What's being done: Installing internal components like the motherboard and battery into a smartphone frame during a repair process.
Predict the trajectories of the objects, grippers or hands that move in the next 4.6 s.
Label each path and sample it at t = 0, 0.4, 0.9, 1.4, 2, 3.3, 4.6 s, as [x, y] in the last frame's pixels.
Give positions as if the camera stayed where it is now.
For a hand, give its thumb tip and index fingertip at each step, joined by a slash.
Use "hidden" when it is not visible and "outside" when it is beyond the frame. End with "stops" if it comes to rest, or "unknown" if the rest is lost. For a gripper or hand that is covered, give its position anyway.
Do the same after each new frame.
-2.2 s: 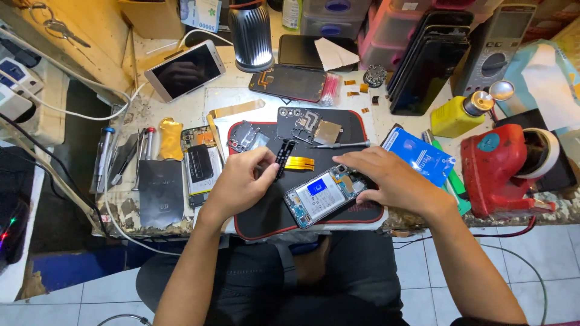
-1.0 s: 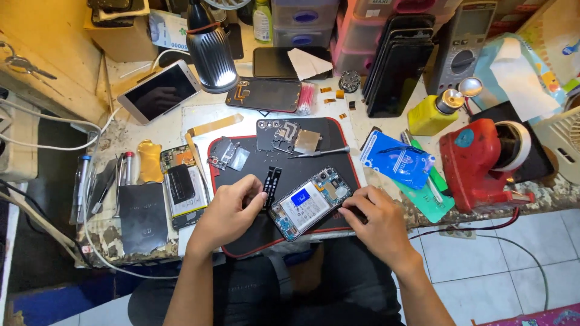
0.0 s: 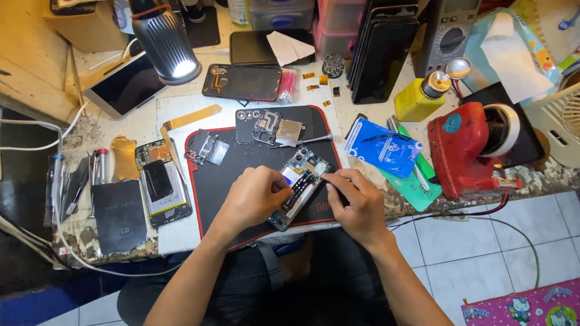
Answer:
black flex cable: [298, 190] [297, 207] [305, 177] [296, 175] [271, 171] hidden hidden
open smartphone frame with blue-labelled battery: [298, 187] [294, 184] [294, 184] [294, 184] [294, 184] [297, 176] [295, 172]
left hand: [288, 194]/[286, 195] [288, 197]/[295, 200] [312, 186]/[312, 161] [298, 171]/[296, 161] [268, 159]/[271, 154] [295, 181]/[302, 177] [299, 184]/[301, 177]
right hand: [328, 182]/[323, 178] [307, 207]/[306, 188] [299, 203]/[301, 191] [303, 200]/[302, 202] [296, 204]/[289, 205] [326, 179]/[313, 171] [325, 181]/[310, 172]

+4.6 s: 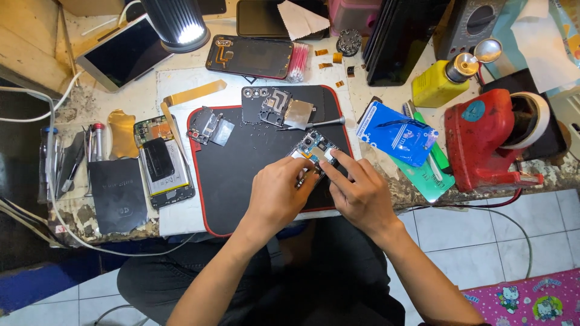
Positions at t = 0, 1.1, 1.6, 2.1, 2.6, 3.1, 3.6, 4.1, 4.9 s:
open smartphone frame with blue-labelled battery: [306, 163] [303, 164] [301, 165] [302, 164] [302, 165] [303, 168] [303, 166] [308, 164] [321, 163]
left hand: [310, 176]/[312, 168] [315, 185]/[313, 173] [317, 186]/[310, 172] [317, 186]/[311, 172] [316, 188]/[311, 173] [314, 187]/[309, 175] [315, 186]/[310, 173] [321, 191]/[312, 172] [337, 190]/[326, 167]
right hand: [336, 173]/[321, 163] [335, 173]/[320, 162] [334, 173]/[321, 164] [334, 175]/[321, 164] [333, 176]/[318, 161] [337, 179]/[319, 167] [334, 174]/[317, 161] [343, 174]/[327, 157] [355, 166]/[343, 150]

